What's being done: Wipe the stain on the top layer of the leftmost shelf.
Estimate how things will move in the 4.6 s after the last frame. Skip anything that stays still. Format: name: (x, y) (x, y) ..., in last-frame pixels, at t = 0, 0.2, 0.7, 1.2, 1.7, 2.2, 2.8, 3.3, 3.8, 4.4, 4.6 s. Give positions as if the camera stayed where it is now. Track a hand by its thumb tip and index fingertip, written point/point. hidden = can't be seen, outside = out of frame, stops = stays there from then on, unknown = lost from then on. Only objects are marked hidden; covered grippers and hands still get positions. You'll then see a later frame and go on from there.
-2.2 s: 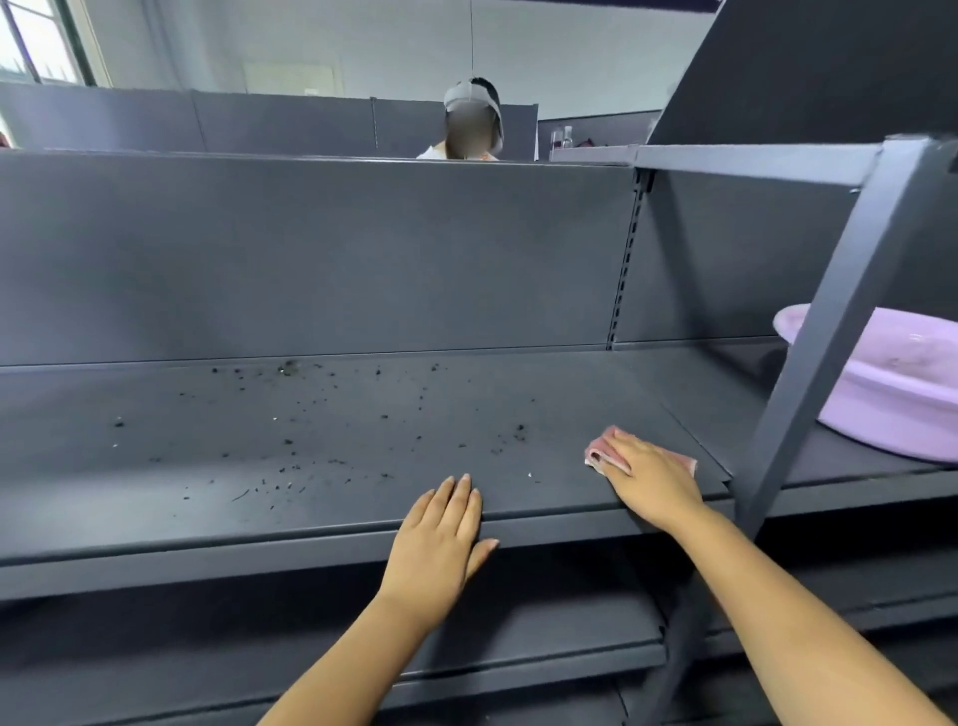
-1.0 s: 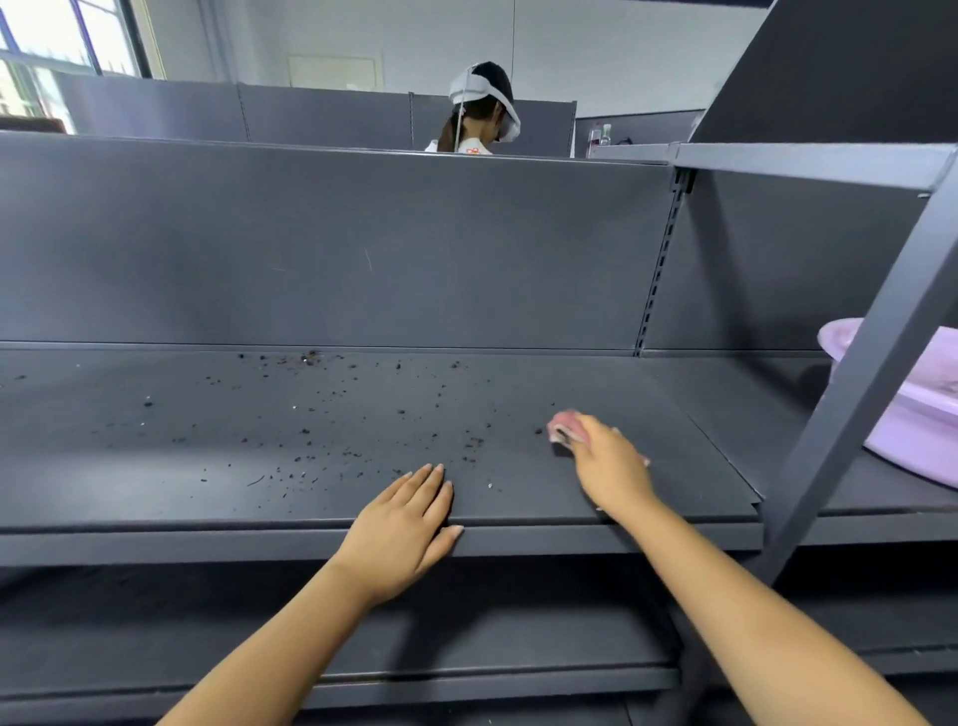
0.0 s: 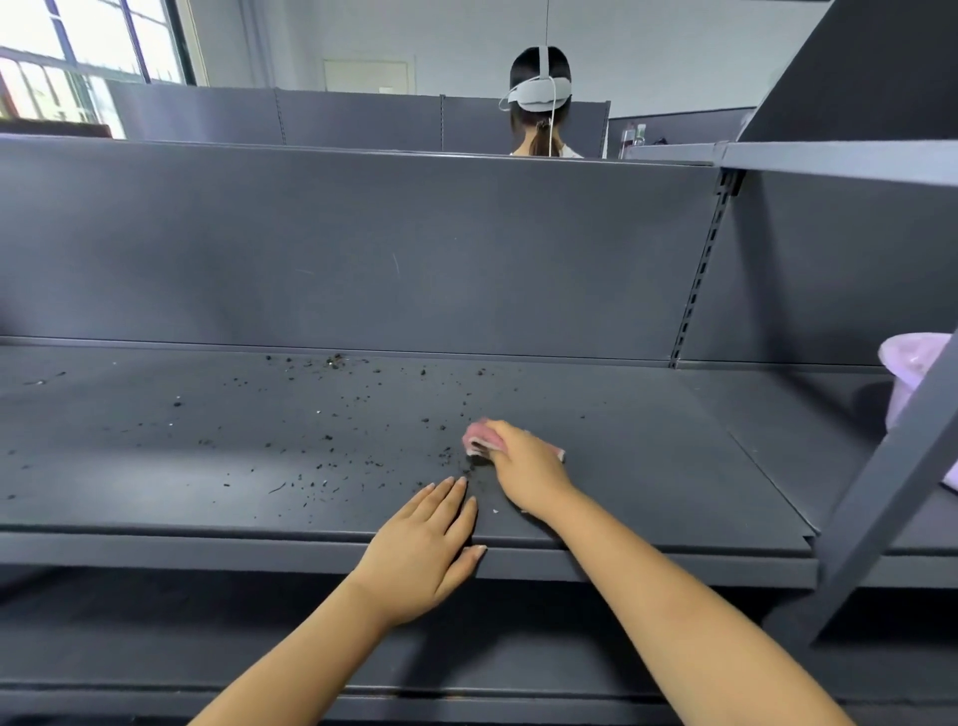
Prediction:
pink cleaning cloth: (488, 439) (589, 429) (477, 429) (576, 396) (570, 395) (437, 417) (540, 374) (452, 372) (376, 435) (513, 425) (437, 442)
left hand: (479, 529)/(460, 511) (462, 518)/(441, 503) (461, 517)/(439, 505) (461, 516)/(438, 499) (463, 518)/(436, 494) (455, 515)/(432, 490) (396, 504)/(375, 490) (393, 506)/(375, 488) (393, 504)/(370, 492) (363, 501)/(338, 497) (362, 499)/(341, 497)
right hand: (495, 440)/(481, 418) (601, 437)/(589, 412) (478, 436)/(465, 419) (590, 406)/(576, 379) (574, 401)/(570, 394) (442, 421)/(428, 400) (544, 379)/(535, 368) (452, 372)/(439, 365) (371, 435)/(351, 433) (515, 428)/(506, 403) (443, 442)/(427, 427)

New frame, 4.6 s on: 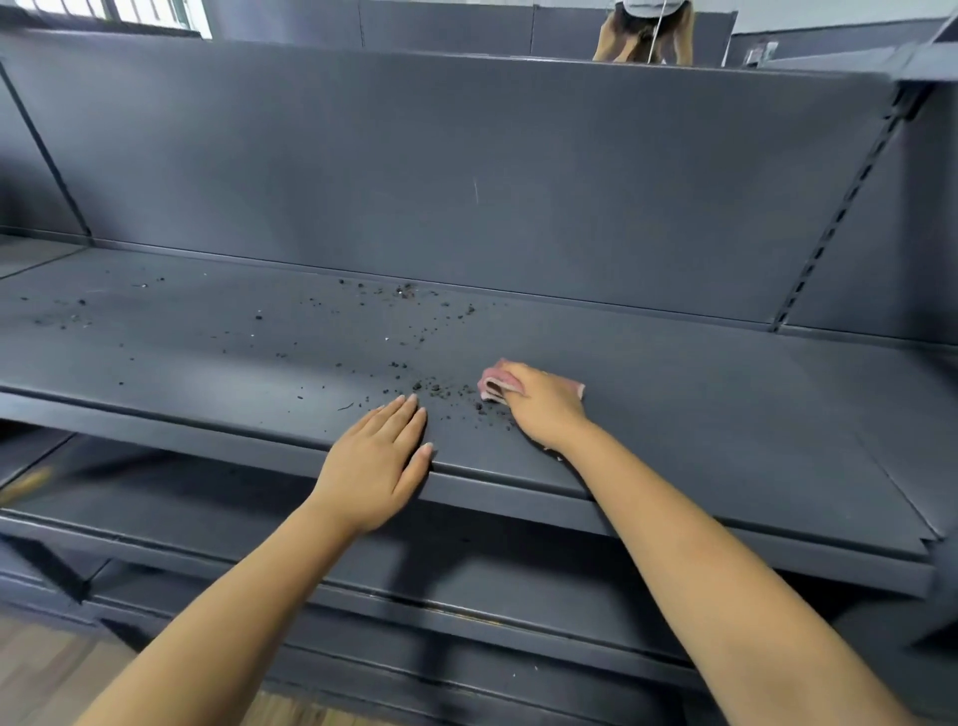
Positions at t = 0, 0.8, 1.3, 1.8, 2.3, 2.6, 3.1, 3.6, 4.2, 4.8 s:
pink cleaning cloth: (504, 382) (631, 419) (476, 393) (420, 366) (441, 355) (522, 365) (384, 358) (440, 343) (514, 330) (396, 336)
left hand: (427, 427)/(406, 424) (421, 446)/(427, 394) (330, 425)/(354, 378) (322, 409)/(325, 402) (296, 414)/(327, 365) (295, 413)/(325, 363) (284, 413)/(326, 366) (291, 412)/(328, 367) (295, 412)/(325, 369) (315, 411)/(320, 386)
right hand: (511, 382)/(494, 365) (635, 424)/(627, 412) (481, 396)/(484, 385) (424, 375)/(427, 362) (449, 357)/(447, 356) (529, 379)/(535, 373) (388, 356)/(381, 342) (444, 353)/(438, 344) (517, 337)/(520, 331) (396, 339)/(389, 318)

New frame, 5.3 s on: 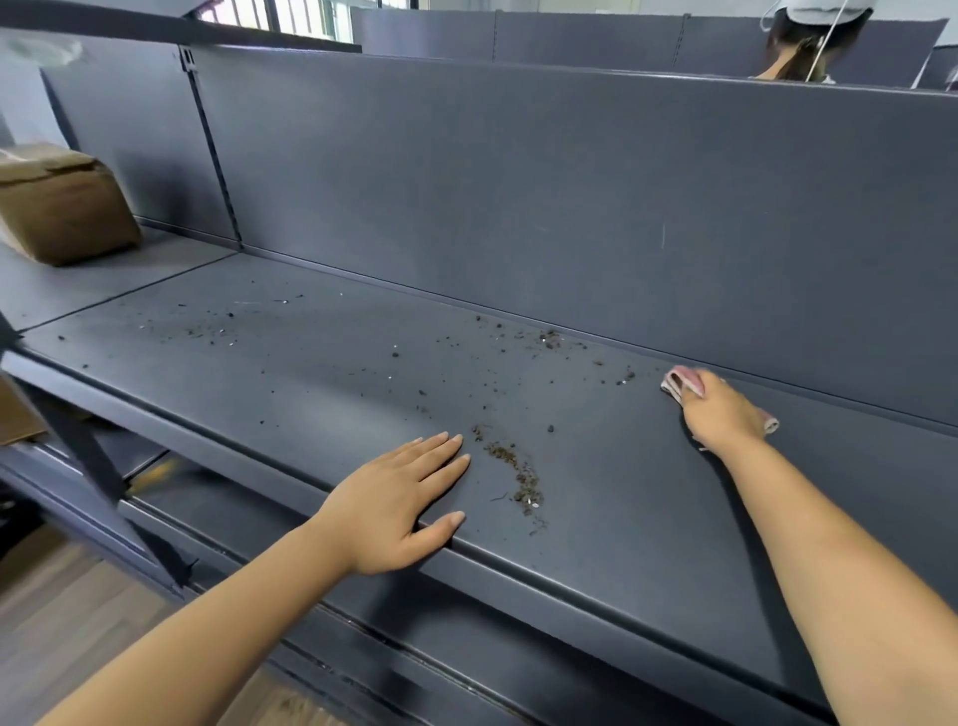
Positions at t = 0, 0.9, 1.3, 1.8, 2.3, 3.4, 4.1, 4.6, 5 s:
pink cleaning cloth: (689, 385) (508, 428) (623, 444) (562, 455) (557, 435) (538, 439) (596, 402) (411, 388) (547, 381)
left hand: (462, 501)/(459, 458) (463, 494)/(453, 460) (440, 499)/(458, 443) (323, 479)/(393, 416) (318, 476)/(395, 414) (308, 476)/(397, 413) (289, 449)/(358, 394) (338, 444)/(336, 441) (318, 436)/(372, 380)
right hand: (692, 387)/(688, 380) (504, 432)/(483, 415) (628, 439)/(603, 419) (569, 466)/(556, 460) (561, 437)/(553, 416) (540, 451)/(544, 442) (595, 410)/(595, 406) (409, 388)/(401, 370) (552, 390)/(546, 370)

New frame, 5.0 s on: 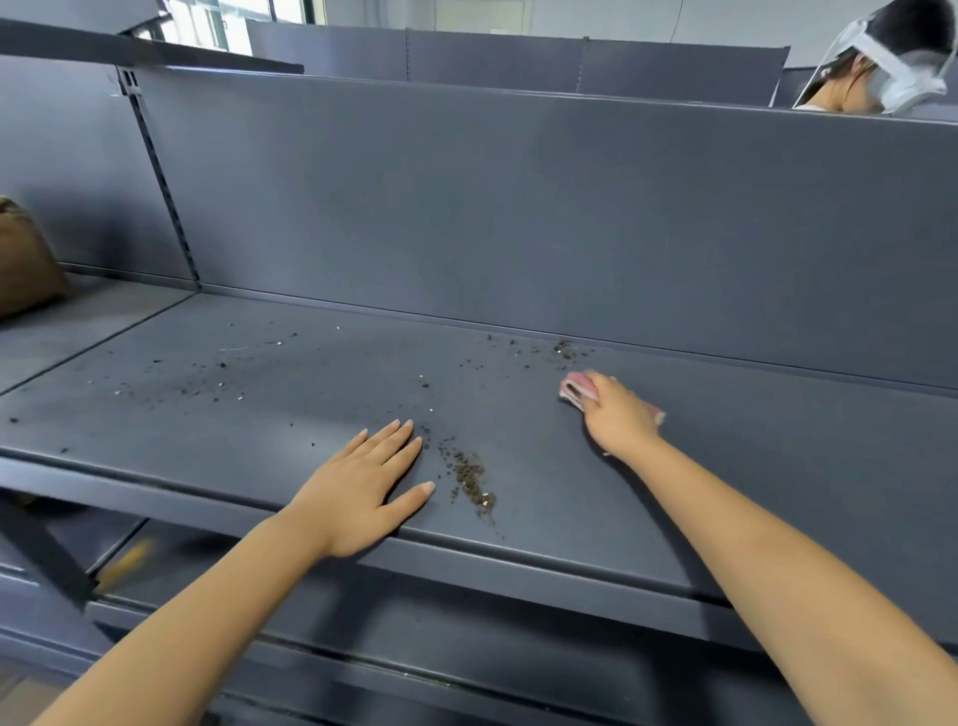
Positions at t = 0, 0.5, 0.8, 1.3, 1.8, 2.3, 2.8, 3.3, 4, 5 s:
pink cleaning cloth: (584, 391) (459, 405) (586, 352) (577, 341) (486, 359) (495, 343) (502, 328) (445, 340) (482, 343) (398, 360)
left hand: (423, 485)/(424, 416) (429, 484)/(425, 422) (431, 480)/(424, 421) (436, 477)/(424, 427) (432, 476)/(424, 428) (432, 475)/(424, 423) (434, 476)/(422, 431) (432, 476)/(422, 426) (364, 466)/(363, 429) (347, 474)/(363, 415)
right hand: (593, 400)/(578, 381) (461, 409)/(443, 390) (591, 360)/(581, 343) (581, 342)/(574, 340) (479, 357)/(465, 351) (495, 344)/(477, 334) (505, 322)/(492, 321) (431, 332)/(428, 343) (479, 337)/(466, 334) (385, 354)/(383, 368)

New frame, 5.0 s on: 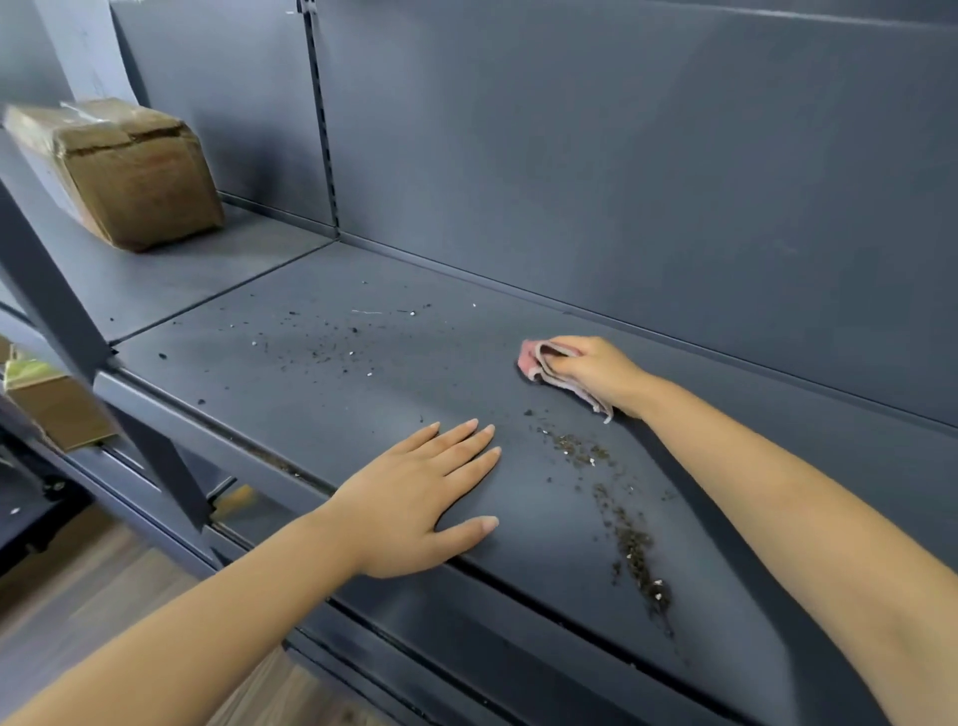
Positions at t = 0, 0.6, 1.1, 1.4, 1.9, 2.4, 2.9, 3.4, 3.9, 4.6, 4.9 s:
pink cleaning cloth: (548, 364) (578, 439) (691, 390) (644, 383) (617, 461) (817, 607) (554, 445) (743, 472) (531, 414) (569, 463) (414, 401)
left hand: (491, 517)/(506, 430) (504, 539)/(516, 448) (511, 556)/(532, 455) (516, 548)/(521, 459) (496, 570)/(530, 447) (434, 555)/(481, 448) (434, 533)/(477, 439) (439, 522)/(464, 449) unknown
right hand: (534, 354)/(529, 370) (573, 430)/(561, 442) (691, 378)/(669, 380) (643, 382)/(623, 359) (619, 453)/(593, 457) (833, 608)/(787, 587) (563, 453)/(562, 448) (749, 484)/(722, 478) (525, 429)/(521, 433) (570, 462)/(566, 467) (415, 406)/(427, 395)

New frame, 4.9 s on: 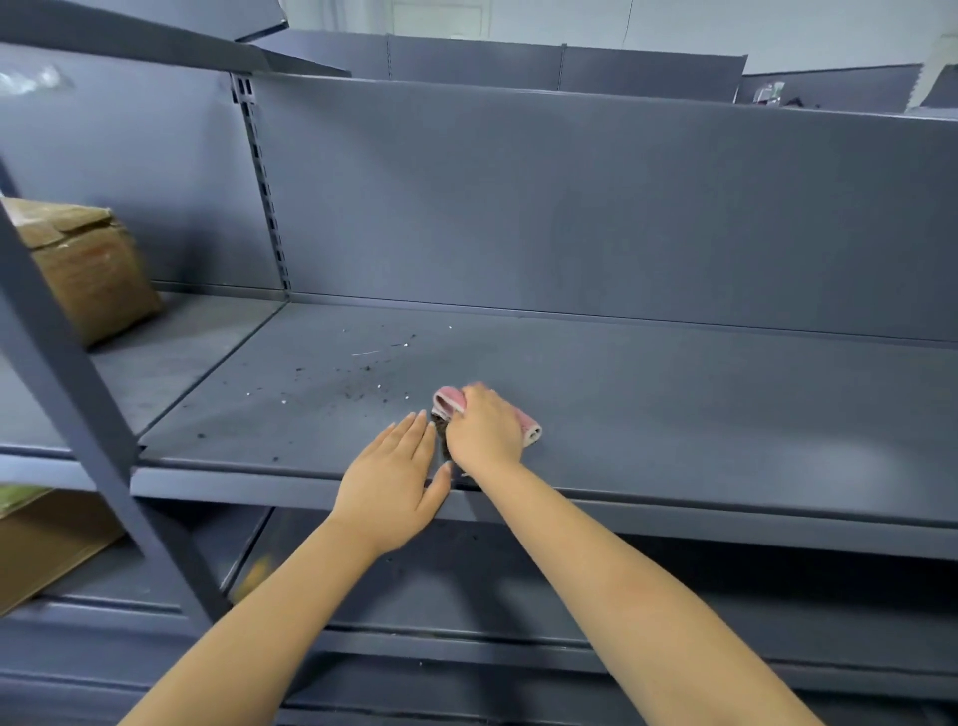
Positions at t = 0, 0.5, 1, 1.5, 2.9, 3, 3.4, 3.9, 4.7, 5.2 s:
pink cleaning cloth: (458, 404) (555, 379) (422, 381) (526, 358) (446, 320) (409, 327) (351, 383) (446, 332) (332, 317) (332, 392)
left hand: (444, 456)/(415, 458) (390, 451)/(385, 404) (401, 446)/(384, 408) (369, 440)/(373, 395) (357, 432)/(342, 408) (358, 435)/(339, 417) (356, 433)/(336, 420) (295, 423)/(280, 405) (291, 426)/(272, 413) (286, 424)/(280, 390)
right hand: (465, 406)/(464, 398) (562, 382)/(555, 390) (429, 390)/(427, 400) (526, 352)/(529, 370) (444, 314)/(439, 325) (406, 322)/(398, 329) (347, 387)/(332, 373) (442, 327)/(430, 334) (325, 313)/(318, 321) (330, 408)/(305, 403)

